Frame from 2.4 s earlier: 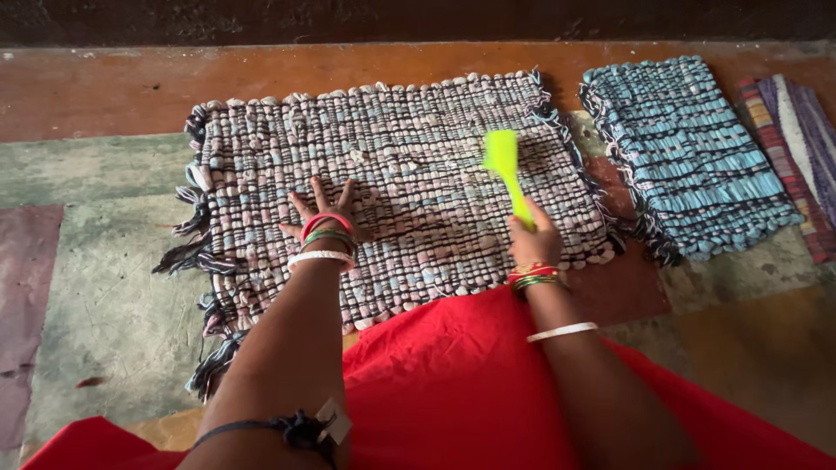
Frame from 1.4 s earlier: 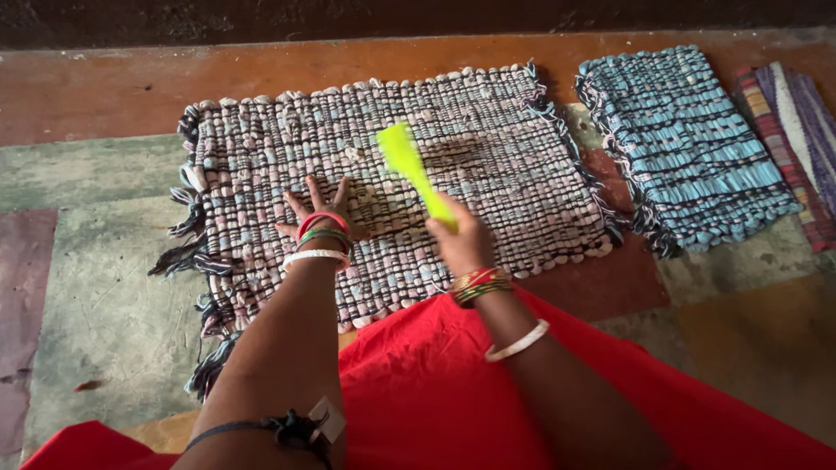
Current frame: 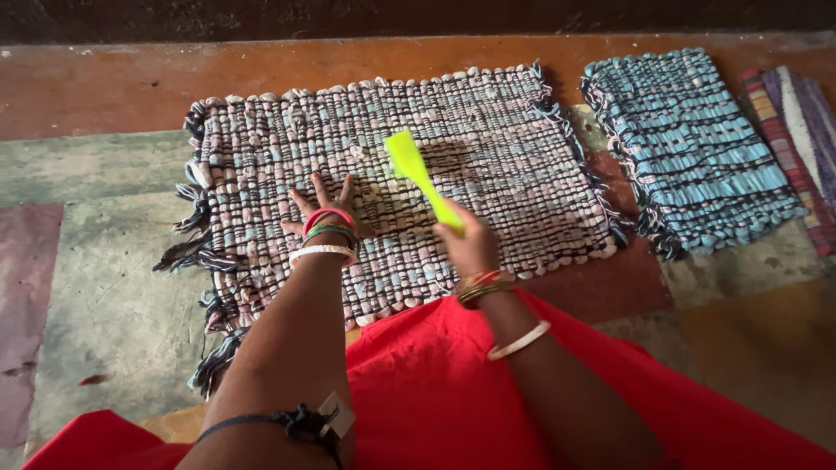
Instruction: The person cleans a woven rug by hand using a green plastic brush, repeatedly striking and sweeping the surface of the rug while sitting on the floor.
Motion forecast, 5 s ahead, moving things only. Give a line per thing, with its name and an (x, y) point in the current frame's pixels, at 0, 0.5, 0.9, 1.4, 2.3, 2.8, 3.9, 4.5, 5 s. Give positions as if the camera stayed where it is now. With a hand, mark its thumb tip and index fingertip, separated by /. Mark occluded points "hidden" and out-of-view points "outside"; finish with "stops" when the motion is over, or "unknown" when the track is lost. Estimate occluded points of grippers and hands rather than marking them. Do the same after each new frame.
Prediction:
green plastic brush: (421, 179) (451, 163) (509, 169) (460, 173) (528, 167) (487, 164) (422, 175) (425, 174) (487, 166)
right hand: (437, 226)/(446, 198) (461, 212)/(471, 188) (512, 213)/(522, 193) (470, 216)/(480, 194) (518, 202)/(531, 186) (499, 206)/(506, 185) (438, 221)/(446, 195) (445, 218)/(455, 193) (490, 207)/(500, 189)

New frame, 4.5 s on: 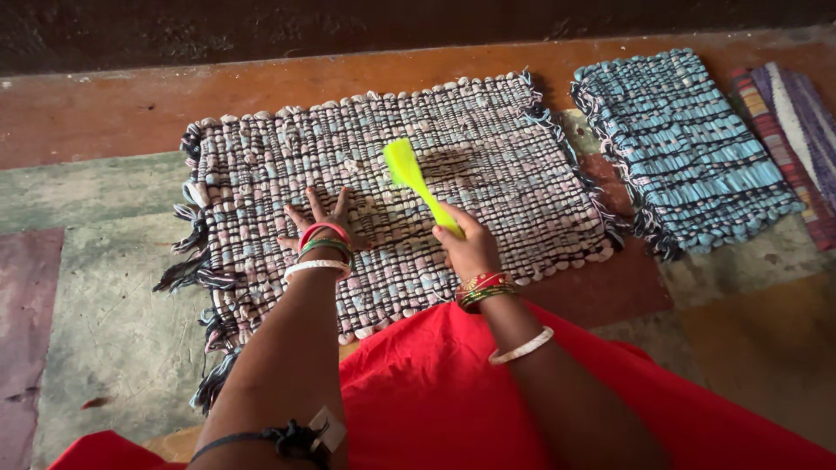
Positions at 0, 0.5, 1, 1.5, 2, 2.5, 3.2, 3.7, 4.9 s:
green plastic brush: (419, 185) (482, 175) (531, 175) (489, 181) (418, 190) (465, 173) (438, 178) (515, 174) (523, 178)
right hand: (441, 228)/(450, 203) (487, 216)/(496, 198) (531, 214)/(542, 196) (495, 225)/(504, 202) (432, 231)/(440, 205) (472, 218)/(484, 197) (447, 225)/(461, 200) (512, 211)/(524, 193) (517, 215)/(529, 197)

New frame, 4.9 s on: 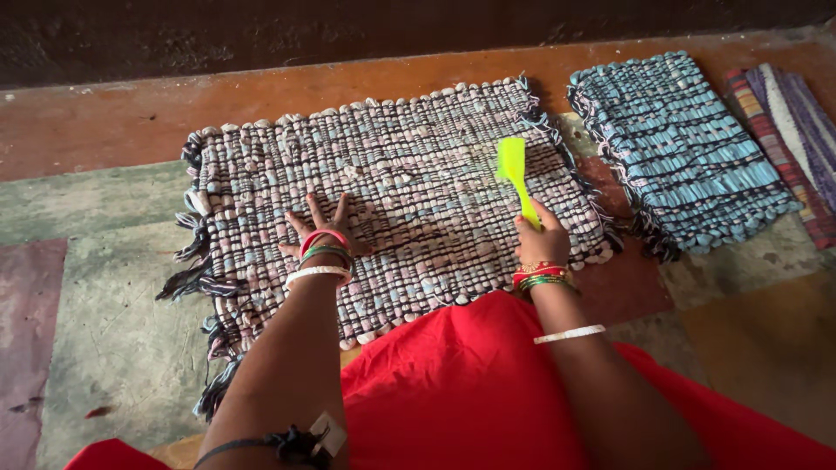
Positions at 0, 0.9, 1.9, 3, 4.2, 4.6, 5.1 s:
green plastic brush: (519, 181) (415, 191) (505, 184) (431, 191) (413, 188) (520, 180) (490, 179)
right hand: (513, 219)/(525, 200) (436, 234)/(447, 209) (507, 226)/(517, 202) (451, 235)/(456, 212) (438, 234)/(446, 209) (522, 216)/(529, 198) (500, 223)/(510, 201)

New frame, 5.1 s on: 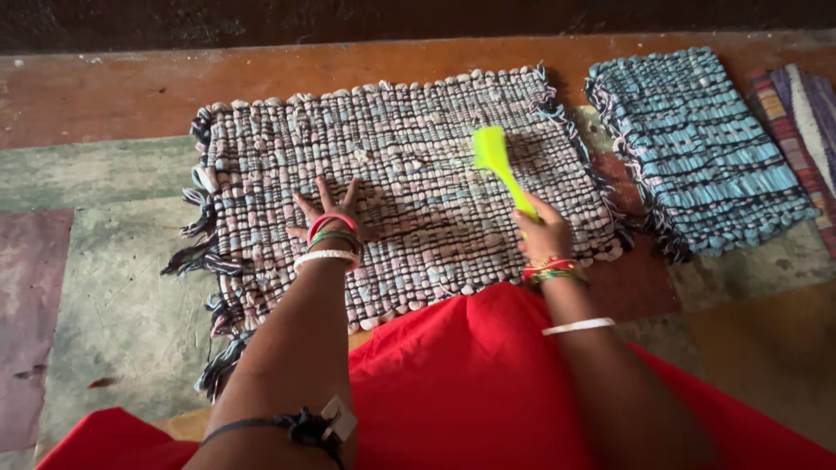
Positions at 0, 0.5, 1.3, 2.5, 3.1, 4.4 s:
green plastic brush: (502, 170) (460, 174) (527, 172) (494, 171) (488, 172) (513, 171)
right hand: (510, 214)/(521, 193) (474, 217)/(484, 196) (525, 213)/(535, 195) (502, 214)/(513, 193) (498, 213)/(507, 191) (520, 214)/(532, 195)

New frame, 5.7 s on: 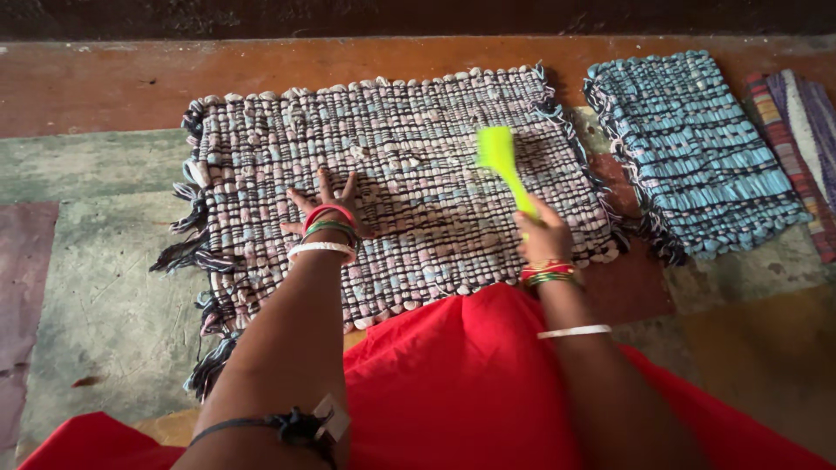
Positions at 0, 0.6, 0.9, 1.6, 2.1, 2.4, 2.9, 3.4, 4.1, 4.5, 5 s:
green plastic brush: (507, 171) (488, 174) (493, 165) (453, 168) (508, 173) (447, 184) (427, 187) (452, 176) (421, 185) (478, 179) (481, 180)
right hand: (517, 216)/(528, 197) (501, 220)/(512, 199) (496, 213)/(508, 192) (465, 216)/(475, 194) (507, 211)/(518, 194) (456, 222)/(468, 199) (446, 228)/(454, 204) (462, 220)/(474, 199) (440, 230)/(447, 209) (480, 220)/(493, 200) (488, 224)/(496, 202)

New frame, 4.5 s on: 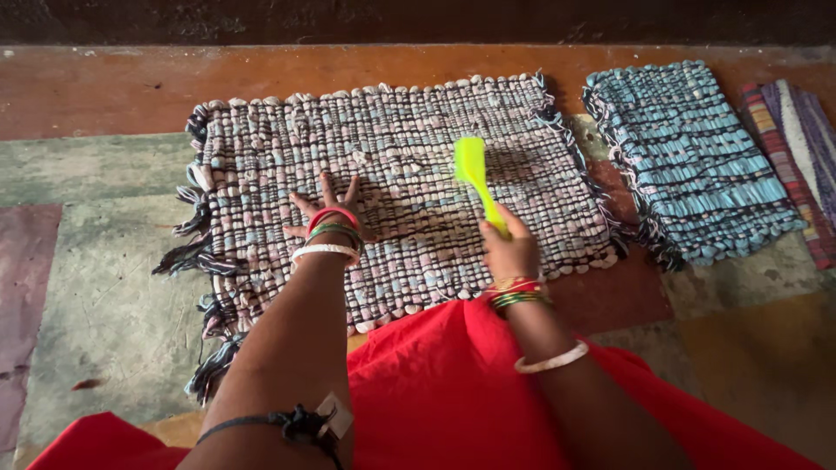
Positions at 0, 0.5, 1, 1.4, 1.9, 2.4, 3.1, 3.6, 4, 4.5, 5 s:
green plastic brush: (479, 184) (482, 185) (482, 188) (422, 196) (446, 190) (472, 187) (454, 192) (480, 188) (484, 186) (448, 192) (441, 191)
right hand: (481, 224)/(494, 205) (489, 228)/(497, 207) (484, 232)/(495, 208) (438, 240)/(446, 212) (459, 237)/(468, 213) (479, 230)/(488, 208) (464, 239)/(473, 215) (482, 229)/(491, 209) (492, 229)/(501, 206) (459, 235)/(466, 209) (458, 235)/(467, 211)

